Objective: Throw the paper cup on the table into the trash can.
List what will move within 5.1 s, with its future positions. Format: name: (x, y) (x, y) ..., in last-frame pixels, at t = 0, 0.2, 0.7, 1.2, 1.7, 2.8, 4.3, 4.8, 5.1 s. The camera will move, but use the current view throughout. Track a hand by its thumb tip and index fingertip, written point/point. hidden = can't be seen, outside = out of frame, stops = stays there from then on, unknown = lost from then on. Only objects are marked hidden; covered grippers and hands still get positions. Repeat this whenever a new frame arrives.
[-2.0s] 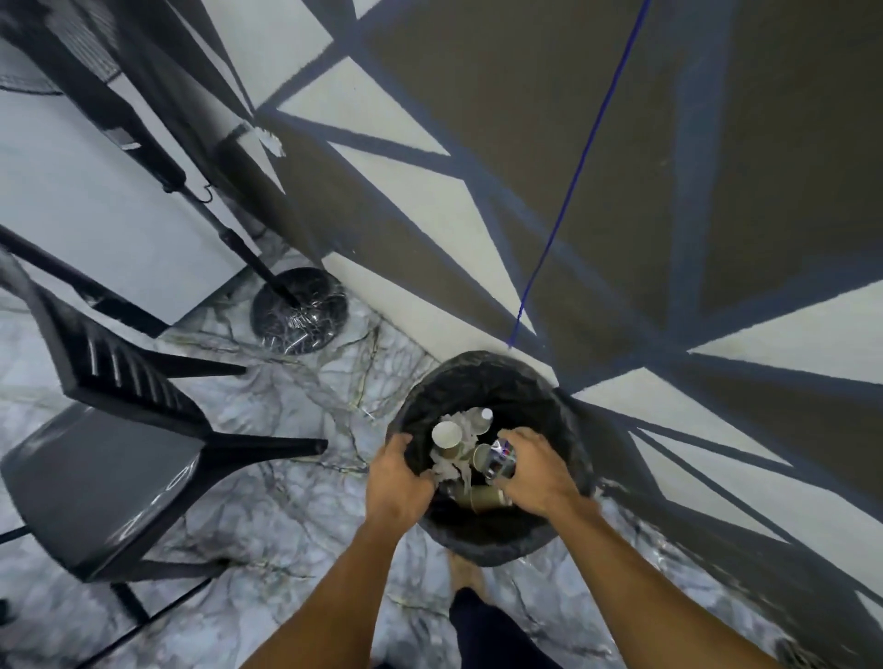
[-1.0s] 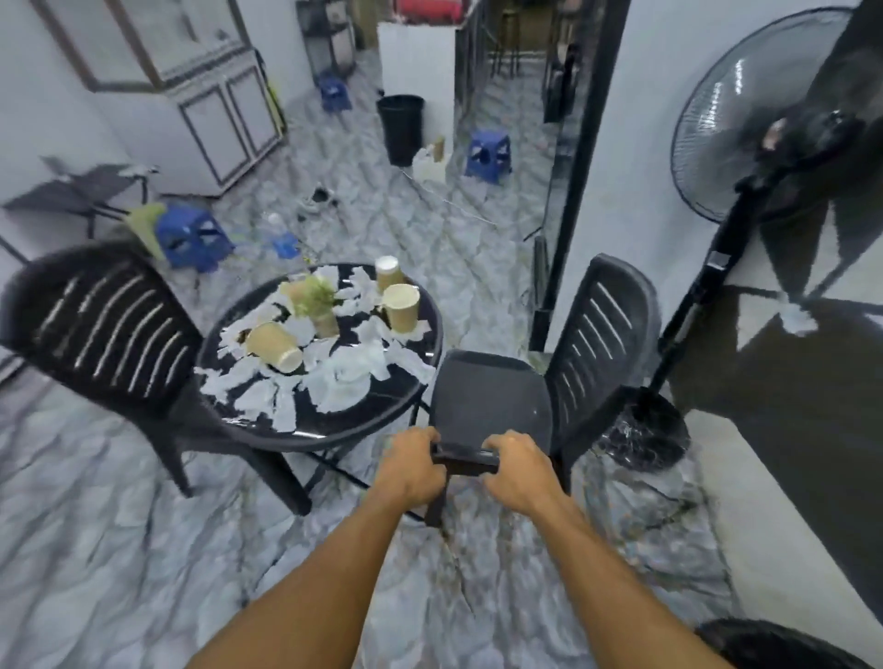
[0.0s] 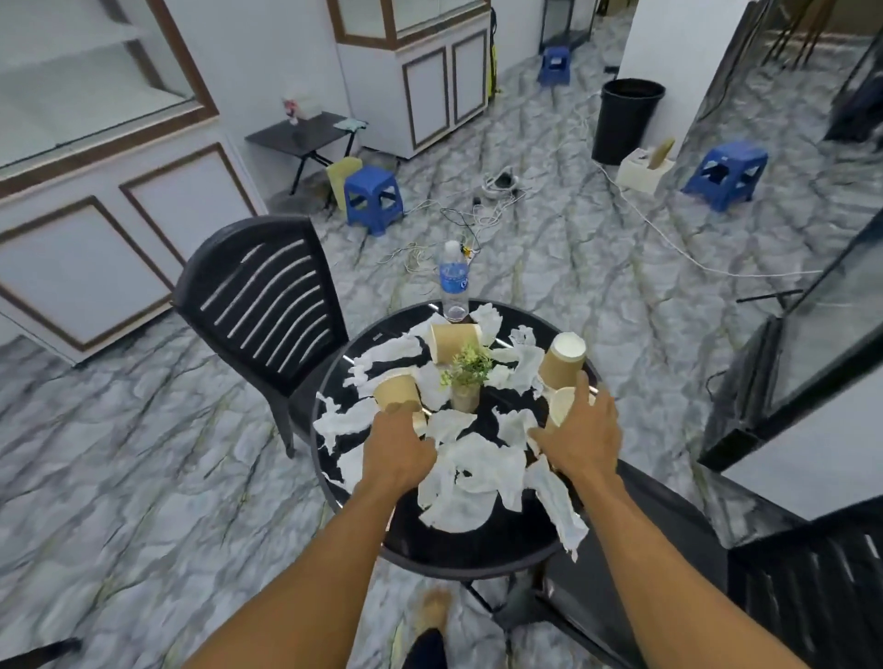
brown paper cup: (397, 395) (403, 397) (406, 396) (428, 393) (601, 472) hidden hidden hidden hidden
brown paper cup: (564, 408) (572, 410) (566, 413) (564, 400) (692, 496) outside hidden hidden hidden
left hand: (429, 437)/(415, 404) (412, 401)/(378, 375) (420, 402)/(384, 374) (449, 412)/(400, 364) (632, 533)/(595, 437) unknown
right hand: (529, 424)/(583, 380) (522, 415)/(592, 384) (533, 404)/(583, 378) (541, 408)/(596, 369) (692, 533)/(777, 507) unknown

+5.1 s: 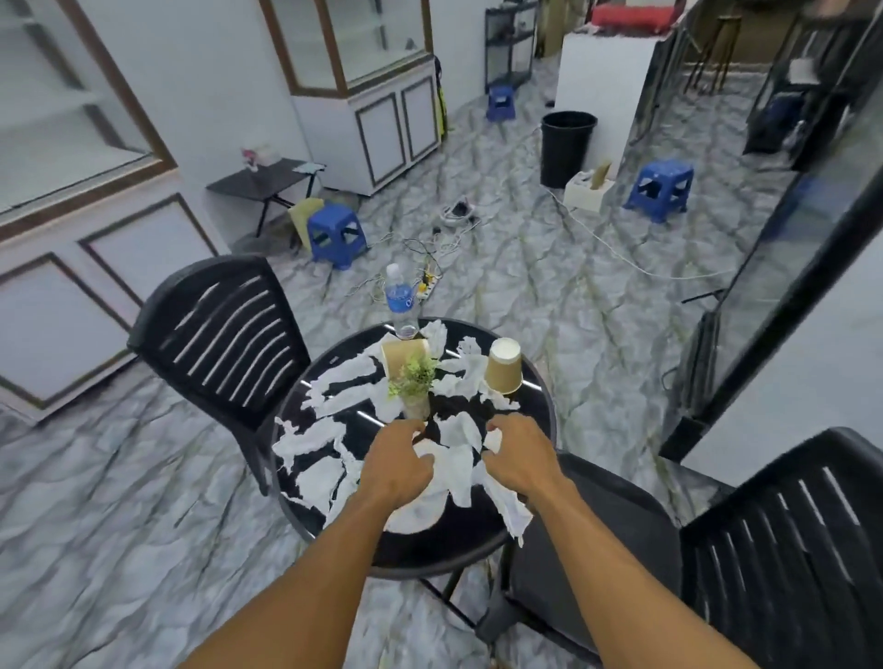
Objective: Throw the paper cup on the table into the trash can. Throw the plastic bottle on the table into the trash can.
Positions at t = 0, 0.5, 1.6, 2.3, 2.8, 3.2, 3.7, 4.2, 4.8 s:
brown paper cup: (404, 356) (407, 352) (458, 325) outside outside outside outside outside outside
brown paper cup: (504, 366) (491, 368) (552, 353) outside outside outside outside outside outside
left hand: (430, 454)/(420, 422) (399, 347)/(393, 325) (443, 317)/(436, 290) outside outside outside unknown
right hand: (492, 454)/(488, 431) (472, 360)/(481, 332) (525, 327)/(555, 315) outside unknown

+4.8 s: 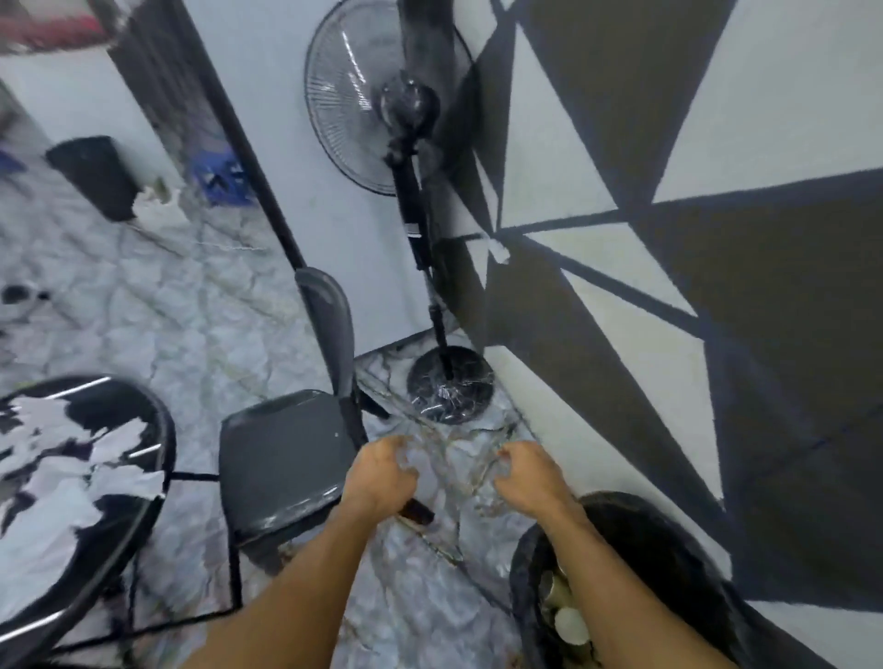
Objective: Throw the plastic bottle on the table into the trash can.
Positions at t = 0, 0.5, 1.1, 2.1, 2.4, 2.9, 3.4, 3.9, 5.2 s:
plastic bottle with blue label: outside outside outside outside outside outside (212, 451) (447, 588) (603, 578)
left hand: (412, 471)/(408, 443) (96, 593)/(106, 560) outside outside outside outside (214, 466)/(215, 416) (451, 619)/(467, 560) (582, 513)/(574, 483)
right hand: (508, 474)/(504, 469) (199, 547)/(198, 522) (23, 506)/(17, 492) outside outside outside (251, 488)/(260, 477) outside (635, 549)/(633, 534)

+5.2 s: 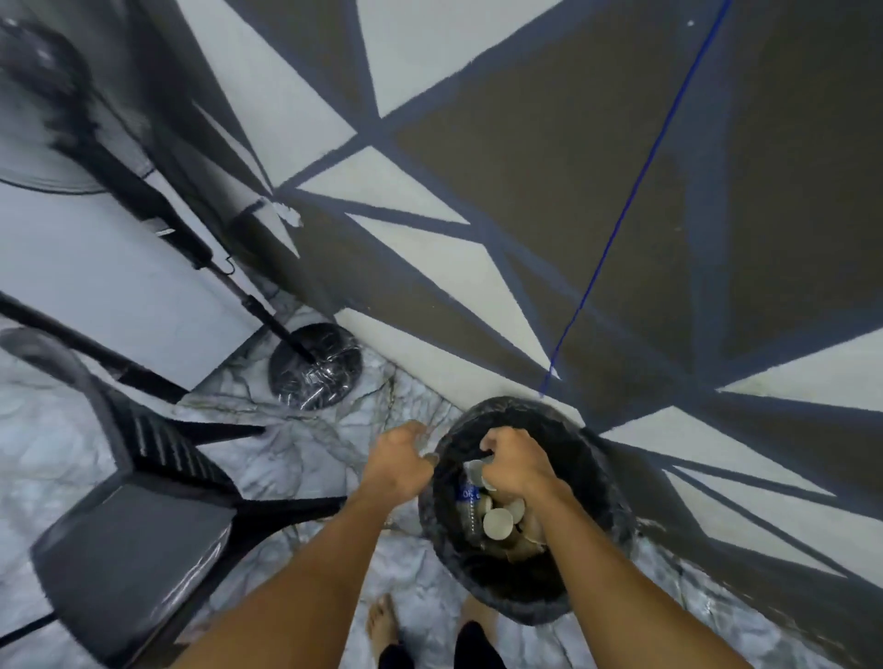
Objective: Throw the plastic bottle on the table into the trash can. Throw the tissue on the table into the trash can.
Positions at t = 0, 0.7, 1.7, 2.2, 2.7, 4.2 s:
left hand: (434, 456)/(422, 430) outside outside outside outside outside
right hand: (486, 464)/(483, 450) (58, 655)/(58, 639) outside outside outside outside

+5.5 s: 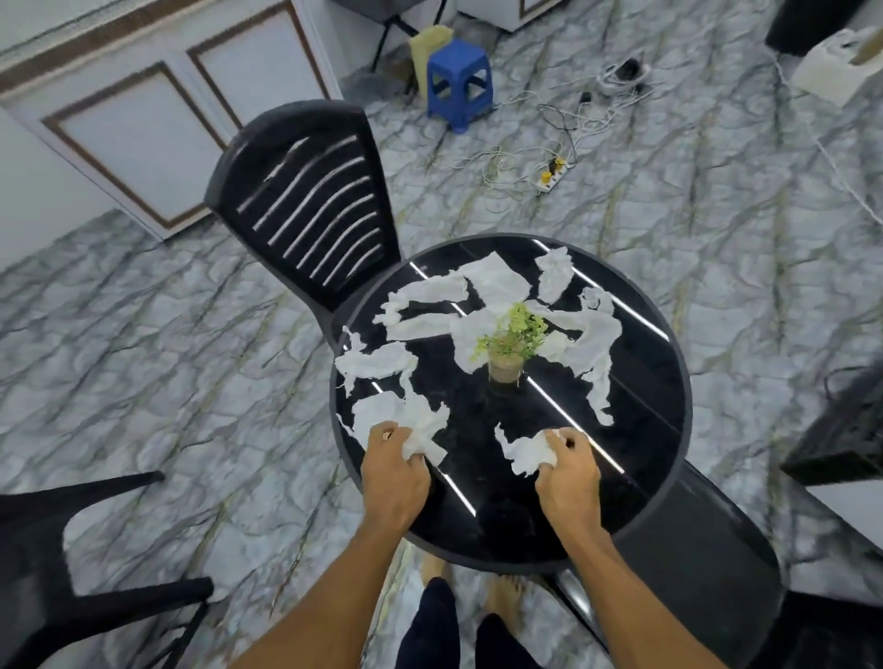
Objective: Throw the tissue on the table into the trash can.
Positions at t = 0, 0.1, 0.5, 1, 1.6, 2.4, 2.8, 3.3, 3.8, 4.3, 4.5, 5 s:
bunch of white tissues: (421, 429) (427, 447) (430, 419) (376, 412) (388, 371) (413, 396) (475, 437) outside outside outside outside outside
bunch of white tissues: (526, 451) (506, 458) (480, 469) (420, 428) (425, 419) (459, 426) (523, 473) outside outside outside outside outside
left hand: (411, 456)/(415, 438) (410, 477)/(423, 466) (419, 443)/(415, 414) (362, 442)/(368, 443) (365, 390)/(382, 379) (397, 410)/(403, 404) (463, 452)/(472, 436) outside outside outside outside outside
right hand: (556, 465)/(547, 434) (534, 472)/(524, 446) (500, 486)/(490, 450) (434, 431)/(421, 419) (436, 439)/(428, 410) (473, 432)/(472, 416) (532, 484)/(538, 466) outside outside outside outside outside

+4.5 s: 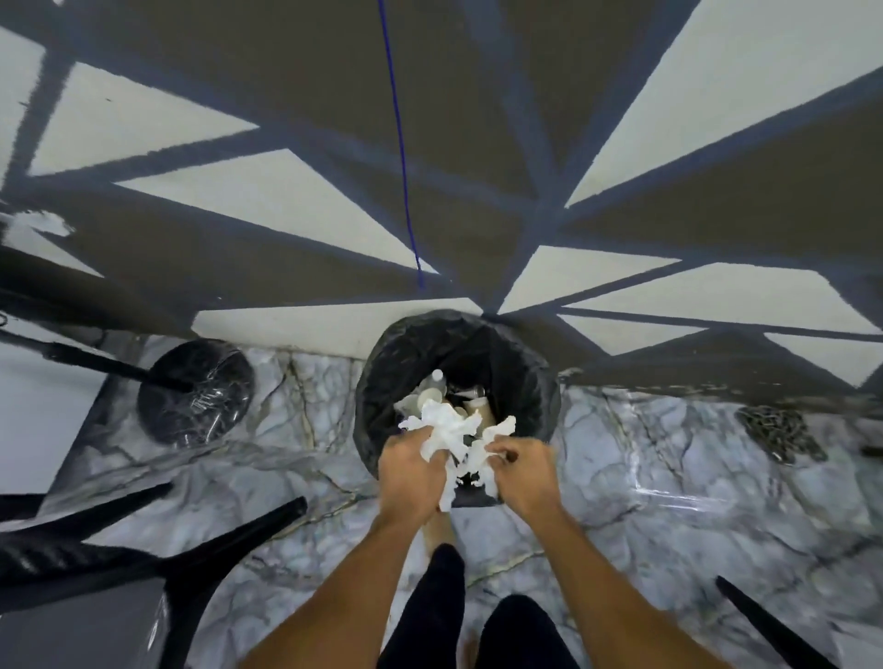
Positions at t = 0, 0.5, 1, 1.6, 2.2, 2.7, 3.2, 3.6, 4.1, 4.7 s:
bunch of white tissues: (441, 429) (439, 412) (467, 427) (462, 424) hidden hidden hidden hidden hidden hidden
bunch of white tissues: (486, 452) (480, 426) (480, 423) (471, 416) hidden hidden hidden hidden hidden hidden
left hand: (444, 451)/(439, 436) (444, 422)/(433, 415) (471, 435)/(461, 424) (444, 435)/(444, 424) (173, 623)/(163, 596) outside unknown
right hand: (496, 460)/(486, 452) (489, 429)/(482, 425) (483, 425)/(485, 421) (476, 424)/(471, 415) (215, 590)/(202, 584) outside unknown

